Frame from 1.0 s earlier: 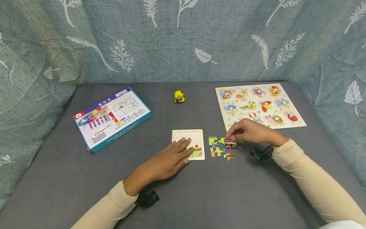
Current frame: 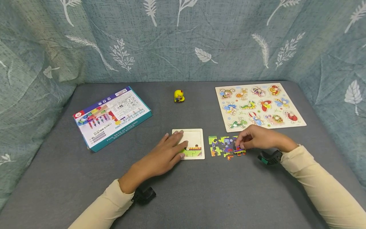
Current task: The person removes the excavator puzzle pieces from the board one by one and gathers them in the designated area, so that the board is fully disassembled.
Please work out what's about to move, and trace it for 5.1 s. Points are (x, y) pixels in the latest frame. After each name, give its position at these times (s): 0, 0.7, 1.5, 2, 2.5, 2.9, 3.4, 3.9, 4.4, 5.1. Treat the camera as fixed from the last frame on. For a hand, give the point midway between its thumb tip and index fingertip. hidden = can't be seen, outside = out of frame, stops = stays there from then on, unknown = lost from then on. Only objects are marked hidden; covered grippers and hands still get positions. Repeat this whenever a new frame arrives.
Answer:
left hand: (179, 148) (167, 149) (169, 149) stops
right hand: (230, 146) (234, 147) (227, 136) (210, 137) (195, 137) (186, 140) (180, 140) (175, 143) stops

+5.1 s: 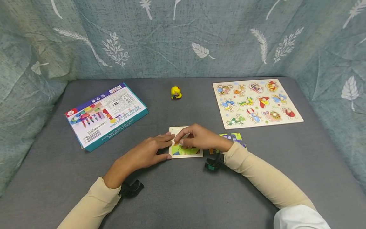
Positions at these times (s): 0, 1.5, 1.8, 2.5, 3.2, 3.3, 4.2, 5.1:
green corner jigsaw piece with blue patch: (176, 151) (176, 150) (176, 150) (184, 149) (196, 149) (198, 149) (212, 154) (218, 162)
right hand: (171, 141) (170, 144) (170, 144) (177, 141) (189, 141) (190, 141) (202, 147) (208, 155)

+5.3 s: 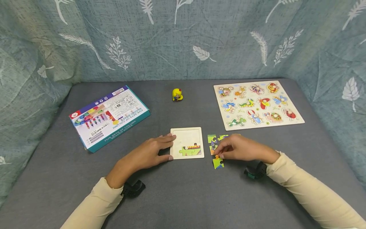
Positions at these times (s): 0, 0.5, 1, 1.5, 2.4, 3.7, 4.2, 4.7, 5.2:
right hand: (210, 155) (207, 151) (194, 150) (186, 146) (180, 145) (180, 143) (178, 145) stops

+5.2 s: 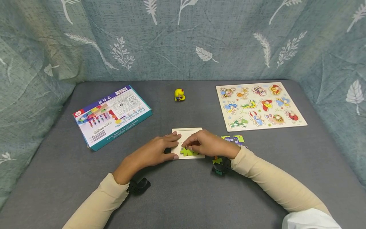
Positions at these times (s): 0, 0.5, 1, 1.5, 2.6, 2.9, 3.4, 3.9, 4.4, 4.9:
green edge jigsaw piece with side tabs: (188, 151) (190, 150) (195, 149) (203, 147) (220, 150) (225, 155) (230, 161) (230, 162) stops
right hand: (179, 147) (180, 144) (185, 143) (195, 142) (211, 147) (215, 151) (220, 158) stops

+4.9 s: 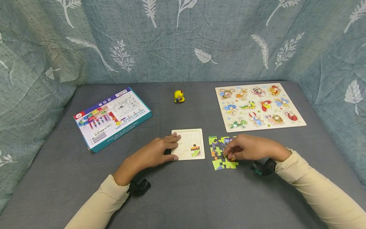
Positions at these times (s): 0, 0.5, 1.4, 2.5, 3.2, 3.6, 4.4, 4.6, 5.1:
green corner jigsaw piece with orange stripe: (196, 151) (196, 151) (196, 151) (196, 151) (196, 151) (196, 153) (202, 150) (204, 149) (214, 148)
right hand: (219, 156) (216, 153) (192, 144) (186, 143) (186, 147) (187, 150) (190, 145) (192, 144) (202, 143)

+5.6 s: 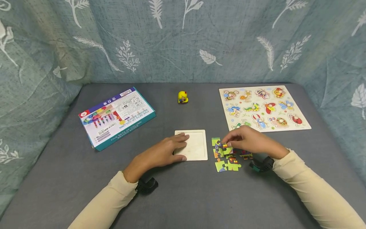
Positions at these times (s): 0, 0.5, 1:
green corner jigsaw piece with orange stripe: (228, 149) (236, 153) (246, 159)
right hand: (216, 144) (226, 148) (234, 153)

